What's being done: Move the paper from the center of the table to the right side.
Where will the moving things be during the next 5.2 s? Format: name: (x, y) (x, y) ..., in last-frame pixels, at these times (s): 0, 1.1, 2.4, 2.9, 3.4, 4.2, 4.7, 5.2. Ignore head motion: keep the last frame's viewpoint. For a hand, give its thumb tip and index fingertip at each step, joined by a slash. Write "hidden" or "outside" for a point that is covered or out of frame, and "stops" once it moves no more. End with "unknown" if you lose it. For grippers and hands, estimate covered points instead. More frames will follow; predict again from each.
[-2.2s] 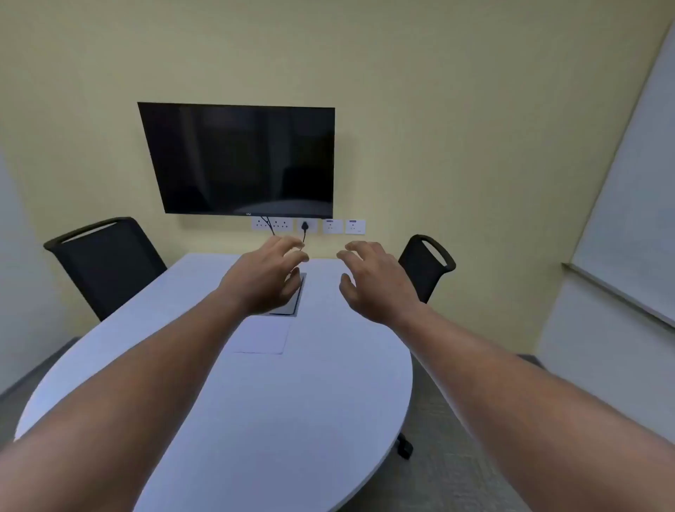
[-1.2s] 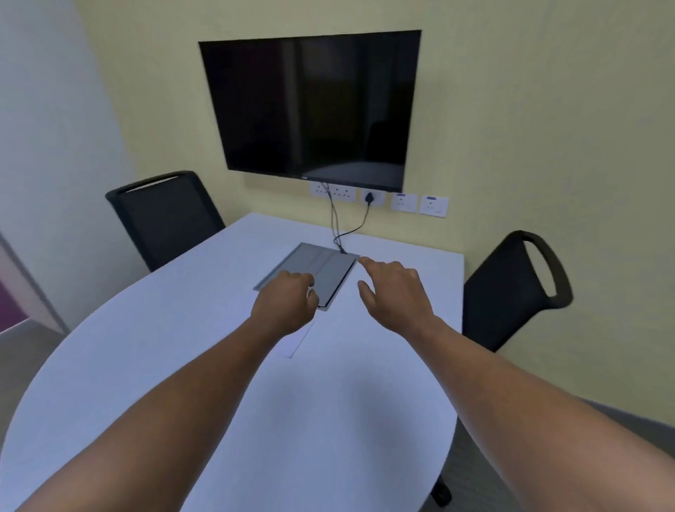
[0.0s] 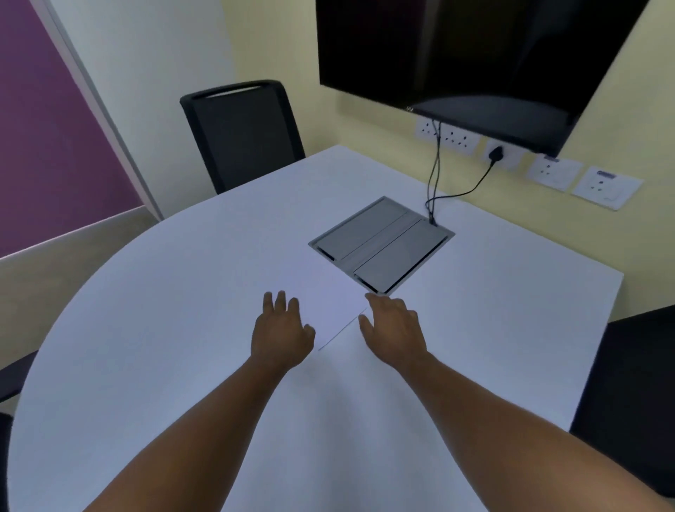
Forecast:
white sheet of paper: (314, 298) (319, 295) (325, 287) (372, 271) (443, 287) (491, 313) (491, 323) (493, 325)
left hand: (306, 322)/(291, 296) (323, 330)/(299, 305) (311, 310)/(286, 294) (333, 290)/(334, 296) (404, 298)/(406, 302) (456, 320)/(459, 323) (454, 324)/(460, 332) (458, 331)/(458, 343)
right hand: (364, 314)/(369, 294) (354, 311)/(373, 298) (366, 295)/(364, 301) (422, 290)/(420, 292) (496, 308)/(497, 309) (552, 324)/(551, 324) (551, 335)/(550, 337) (552, 337)/(558, 338)

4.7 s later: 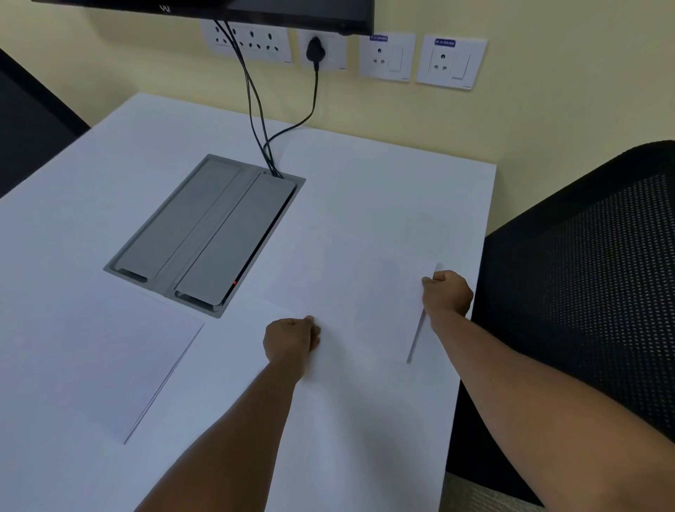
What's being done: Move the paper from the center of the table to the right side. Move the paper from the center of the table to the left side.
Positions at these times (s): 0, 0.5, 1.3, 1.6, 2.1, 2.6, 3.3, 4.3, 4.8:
left hand: (309, 319)/(316, 328) (317, 325)/(319, 342) (324, 323)/(320, 335) (275, 316)/(276, 334) (135, 356)/(137, 372) (102, 408)/(88, 394) (108, 412)/(102, 394) (110, 412)/(102, 399) (109, 412)/(97, 394)
right hand: (429, 279)/(429, 281) (431, 281)/(439, 278) (433, 273)/(445, 271) (370, 264)/(374, 257) (206, 301)/(214, 291) (174, 350)/(197, 330) (142, 333)/(171, 316) (139, 333)/(163, 316) (166, 319)/(173, 310)

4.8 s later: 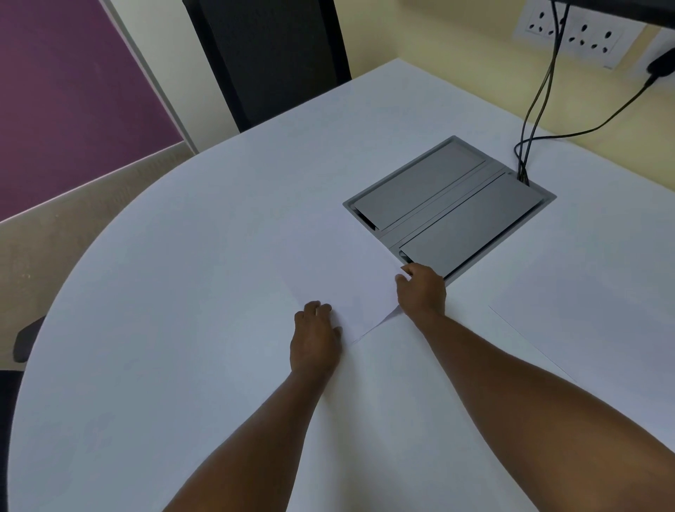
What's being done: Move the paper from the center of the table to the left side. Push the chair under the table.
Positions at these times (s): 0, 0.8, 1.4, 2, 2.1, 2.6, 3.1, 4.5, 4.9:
white sheet of paper: (340, 274) (289, 243) (206, 294) (185, 346) (178, 353) (175, 380) (175, 389) (162, 398) (162, 398)
left hand: (334, 326)/(327, 306) (244, 316)/(269, 324) (167, 358)/(179, 363) (98, 402)/(100, 402) (87, 405)/(81, 417) (66, 426)/(76, 427) (68, 441)/(54, 454) outside outside
right hand: (402, 274)/(404, 268) (334, 291)/(336, 286) (253, 325)/(260, 320) (240, 332)/(242, 351) (231, 345)/(235, 359) (225, 385)/(226, 403) (222, 399)/(217, 422) outside outside

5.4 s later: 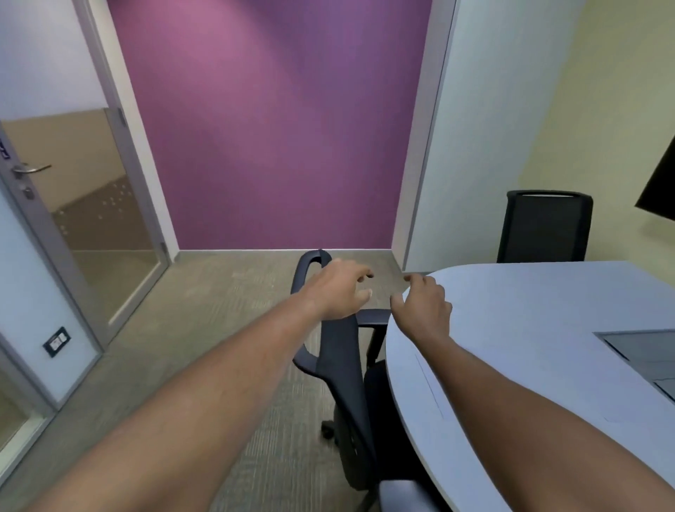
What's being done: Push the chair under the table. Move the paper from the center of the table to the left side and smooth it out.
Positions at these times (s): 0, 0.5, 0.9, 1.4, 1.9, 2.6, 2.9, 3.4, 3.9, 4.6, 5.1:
left hand: (369, 288)/(371, 271) (337, 250)/(344, 234) (336, 220)/(343, 207) (338, 200)/(345, 198) (374, 195)/(382, 194) (446, 206)/(457, 205) (476, 204)/(488, 205) (530, 224)/(541, 227) (572, 272)/(585, 278) (565, 329)/(586, 340) (563, 331)/(580, 341)
right hand: (403, 293)/(409, 279) (372, 260)/(382, 250) (374, 227)/(384, 220) (367, 216)/(371, 217) (392, 211)/(398, 214) (458, 222)/(464, 225) (483, 221)/(486, 224) (525, 246)/(532, 249) (561, 292)/(569, 297) (562, 345)/(561, 361) (573, 349)/(567, 354)

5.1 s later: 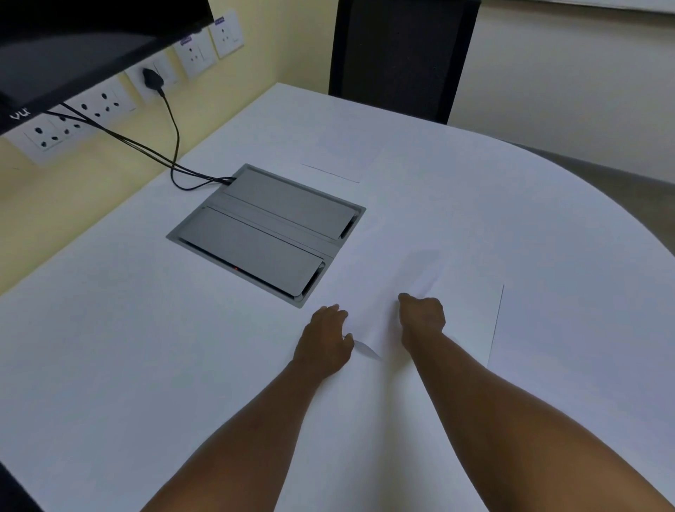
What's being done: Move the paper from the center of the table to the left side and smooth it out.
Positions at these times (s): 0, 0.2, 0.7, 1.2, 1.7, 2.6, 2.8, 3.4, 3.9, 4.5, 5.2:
white sheet of paper: (382, 283) (381, 285) (375, 285) (367, 273) (325, 252) (315, 290) (268, 289) (170, 352) (159, 377) (170, 389) (160, 386)
left hand: (348, 333)/(342, 310) (346, 333)/(342, 310) (325, 326)/(315, 304) (292, 311)/(307, 330) (256, 315)/(257, 326) (274, 319)/(274, 314) (214, 318)/(217, 309) (88, 406)/(91, 403) (78, 428)/(55, 422) (91, 418)/(62, 400) (90, 417)/(59, 403)
right hand: (402, 299)/(407, 305) (403, 294)/(407, 309) (395, 300)/(405, 304) (371, 278)/(374, 278) (303, 268)/(311, 265) (345, 273)/(354, 287) (318, 268)/(330, 287) (234, 323)/(241, 333) (220, 342)/(221, 350) (226, 350)/(230, 360) (214, 349)/(231, 330)

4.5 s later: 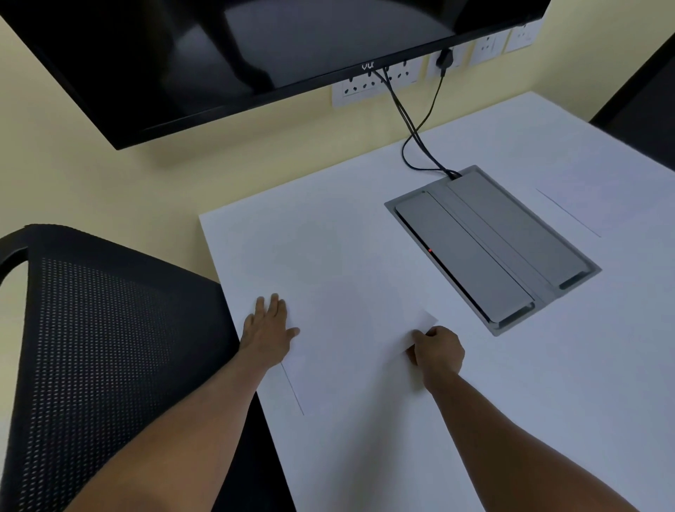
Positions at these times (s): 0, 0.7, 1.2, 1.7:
right hand: (419, 337)/(418, 346) (415, 331)/(434, 323) (393, 344)/(412, 318) (392, 344)/(412, 318)

